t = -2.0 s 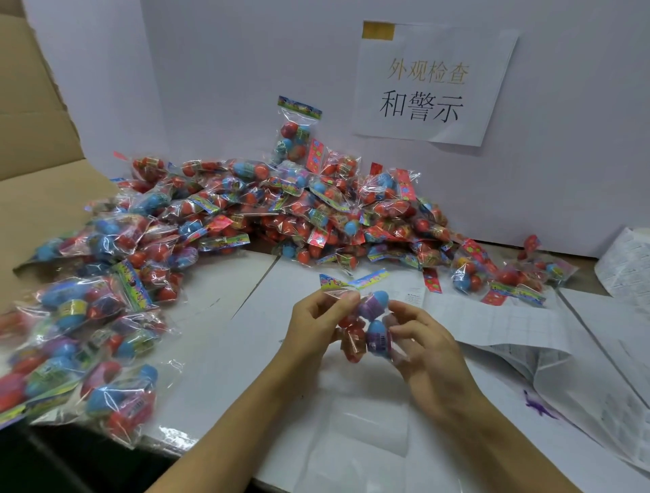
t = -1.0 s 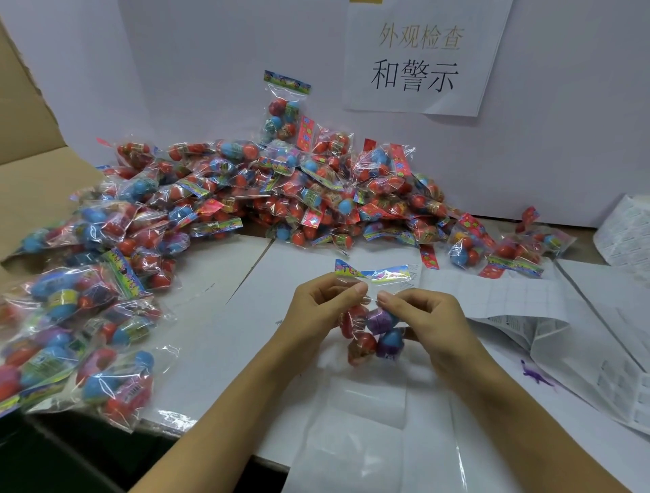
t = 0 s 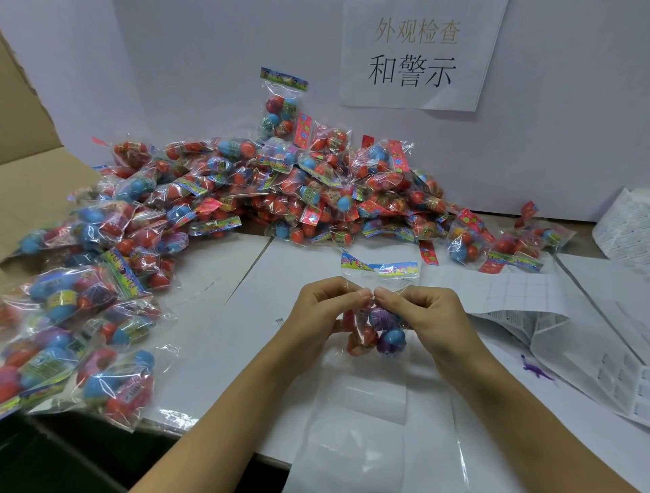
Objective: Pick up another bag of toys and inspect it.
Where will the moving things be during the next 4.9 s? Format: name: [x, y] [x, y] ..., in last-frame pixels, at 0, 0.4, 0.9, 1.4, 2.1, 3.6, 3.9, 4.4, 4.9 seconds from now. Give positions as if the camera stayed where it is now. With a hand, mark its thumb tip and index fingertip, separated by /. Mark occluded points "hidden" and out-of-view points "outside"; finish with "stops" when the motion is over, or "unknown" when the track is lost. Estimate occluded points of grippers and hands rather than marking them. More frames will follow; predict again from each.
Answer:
clear bag of red and blue toy eggs: [375, 315] [386, 299] [376, 277] [376, 276] [377, 282] [373, 280] [375, 279] [365, 276] [374, 298]
left hand: [367, 294]/[371, 303] [382, 297]/[381, 293] [359, 275]/[366, 273] [361, 275]/[368, 273] [364, 278]/[371, 277] [354, 276]/[356, 270] [358, 279]/[347, 267] [363, 282]/[359, 276] [370, 277]/[371, 290]
right hand: [378, 286]/[374, 306] [394, 272]/[380, 289] [391, 281]/[391, 269] [393, 280]/[393, 266] [372, 290]/[378, 276] [394, 276]/[388, 270] [393, 276]/[393, 268] [391, 285]/[388, 273] [388, 279]/[381, 295]

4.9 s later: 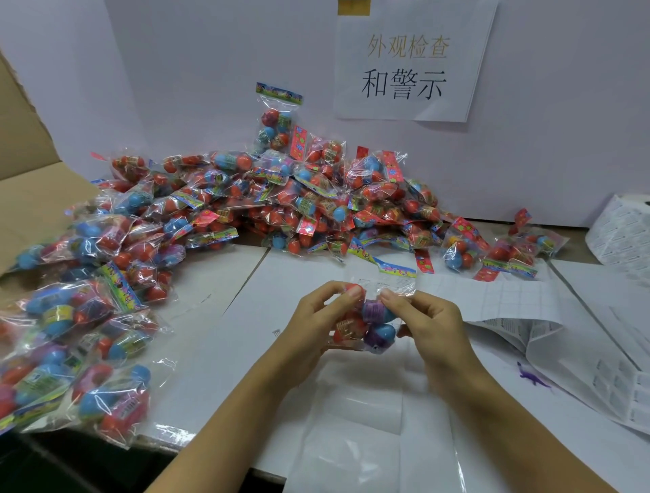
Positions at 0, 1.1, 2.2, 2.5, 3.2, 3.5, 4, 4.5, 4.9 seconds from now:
clear bag of red and blue toy eggs: [370, 308] [370, 275] [372, 280] [362, 272] [370, 266] [362, 265] [377, 267] [379, 270] [375, 281]
left hand: [366, 288]/[366, 300] [364, 319]/[377, 315] [353, 298]/[366, 302] [348, 297]/[354, 293] [362, 284]/[353, 299] [369, 303]/[366, 305] [357, 304]/[364, 306] [348, 291]/[357, 295] [369, 310]/[366, 307]
right hand: [383, 289]/[377, 305] [362, 311]/[362, 319] [392, 299]/[395, 309] [385, 290]/[393, 304] [385, 292]/[367, 287] [376, 291]/[361, 294] [383, 312]/[373, 304] [389, 310]/[374, 282] [385, 279]/[377, 277]

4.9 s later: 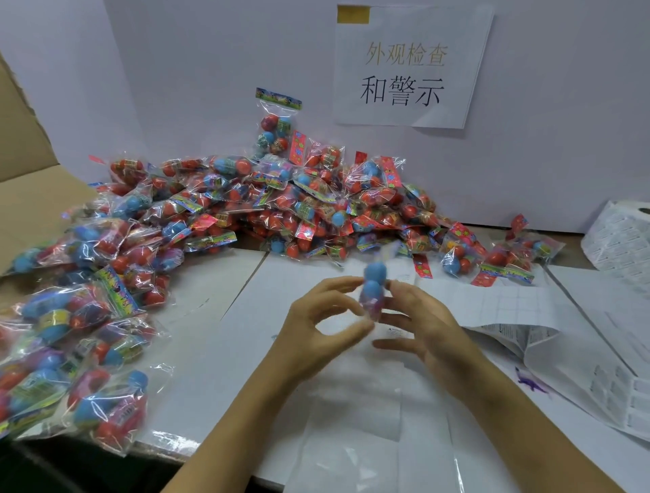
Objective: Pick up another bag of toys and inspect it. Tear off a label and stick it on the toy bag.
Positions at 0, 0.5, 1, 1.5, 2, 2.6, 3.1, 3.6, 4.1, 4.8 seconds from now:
clear bag of red and blue toy eggs: [374, 287] [367, 323] [367, 334] [375, 318] [303, 302] [292, 300] stops
long white label backing strip: [361, 393] [361, 393] [361, 393] [361, 393] [361, 393] [362, 381] [348, 369] [345, 368] [355, 370] [347, 373]
left hand: [368, 315]/[365, 313] [362, 298]/[366, 310] [361, 307]/[357, 302] [370, 314]/[348, 285] [296, 282]/[295, 280] [365, 343]/[345, 329] [365, 329]/[355, 309] [356, 329]/[355, 311] [369, 343]/[369, 320] [361, 348]/[359, 304]
right hand: [384, 285]/[376, 282] [361, 319]/[358, 308] [368, 315]/[370, 320] [386, 295]/[394, 299] [421, 293]/[416, 286] [416, 306]/[409, 299] [374, 327]/[375, 316] [370, 326]/[372, 318] [379, 320]/[373, 315] [366, 334]/[375, 322]

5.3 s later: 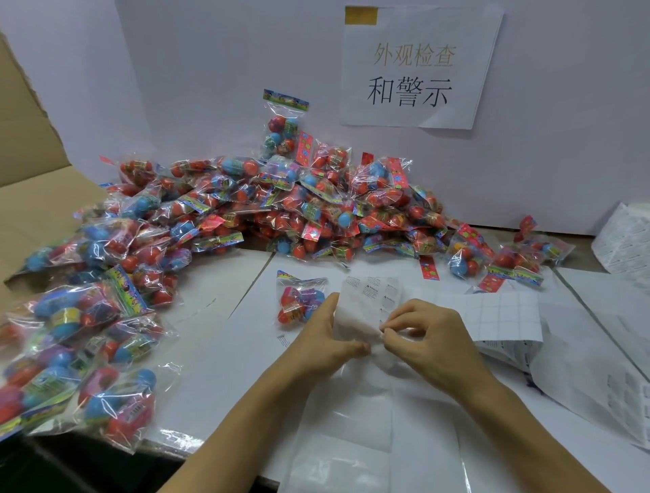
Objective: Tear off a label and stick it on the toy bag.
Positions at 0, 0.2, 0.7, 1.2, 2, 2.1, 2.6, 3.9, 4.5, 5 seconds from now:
small white printed label: hidden hidden hidden hidden hidden hidden [381, 321] [404, 314] [378, 316] [375, 309]
left hand: [368, 349]/[363, 303] [374, 344]/[360, 297] [371, 349]/[364, 303] [373, 348]/[360, 295] [373, 337]/[354, 274] [375, 336]/[354, 272] [371, 327]/[343, 268] [371, 345]/[355, 275] [377, 309]/[384, 318] [365, 311]/[374, 314]
right hand: [384, 334]/[379, 334] [381, 334]/[382, 332] [381, 341]/[379, 341] [392, 329]/[392, 332] [381, 332]/[379, 338] [384, 332]/[380, 337] [387, 328]/[386, 326] [409, 319]/[412, 323] [378, 324]/[378, 325] [375, 317]/[378, 319]

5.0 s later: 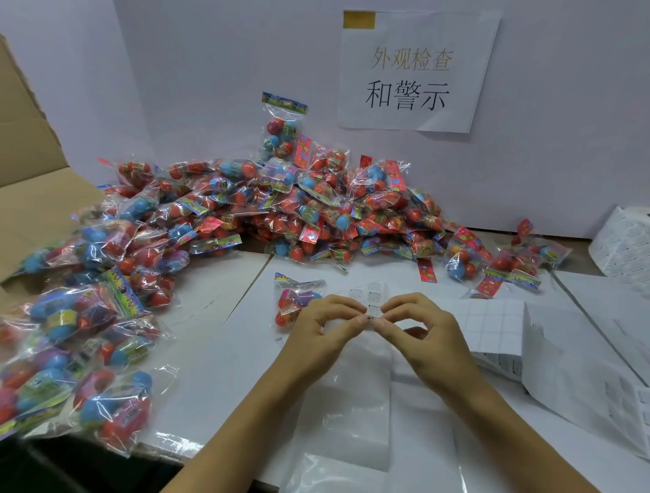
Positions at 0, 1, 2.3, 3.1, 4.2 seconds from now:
clear bag of red and blue toy eggs: [296, 302] [327, 258] [372, 325] [349, 292] [352, 297]
small white printed label: [373, 312] [411, 282] [426, 293] [396, 299] [372, 323]
left hand: [362, 314]/[371, 317] [333, 297]/[331, 266] [361, 310]/[358, 316] [366, 306]/[346, 281] [377, 325]/[348, 283]
right hand: [372, 320]/[375, 322] [380, 300]/[409, 281] [380, 310]/[411, 285] [404, 296]/[396, 302] [375, 319]/[380, 324]

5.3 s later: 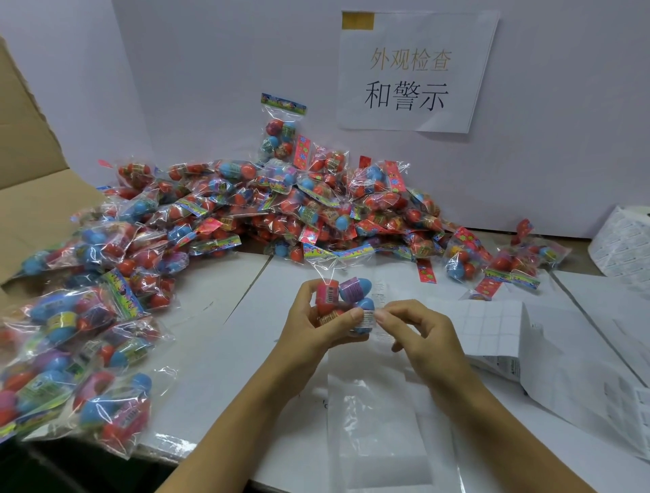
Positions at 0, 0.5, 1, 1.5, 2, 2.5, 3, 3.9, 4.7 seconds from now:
clear bag of red and blue toy eggs: [343, 297] [343, 296] [344, 296] [346, 299] [346, 300] [352, 303] [356, 307] [356, 321] [389, 313]
small white printed label: [368, 319] [368, 320] [367, 320] [368, 324] [368, 324] [370, 330] [368, 335] [372, 349] hidden
left hand: [364, 311]/[344, 286] [362, 309]/[345, 284] [363, 311]/[344, 283] [365, 315]/[349, 287] [364, 312]/[349, 285] [366, 315]/[354, 289] [357, 300]/[355, 290] [362, 301]/[353, 296] [352, 304]/[366, 304]
right hand: [375, 311]/[372, 317] [366, 323]/[366, 328] [372, 326]/[366, 333] [366, 329]/[368, 336] [368, 325]/[367, 336] [374, 315]/[371, 340] [378, 328]/[372, 347] [387, 303]/[406, 299] [382, 323]/[385, 291]

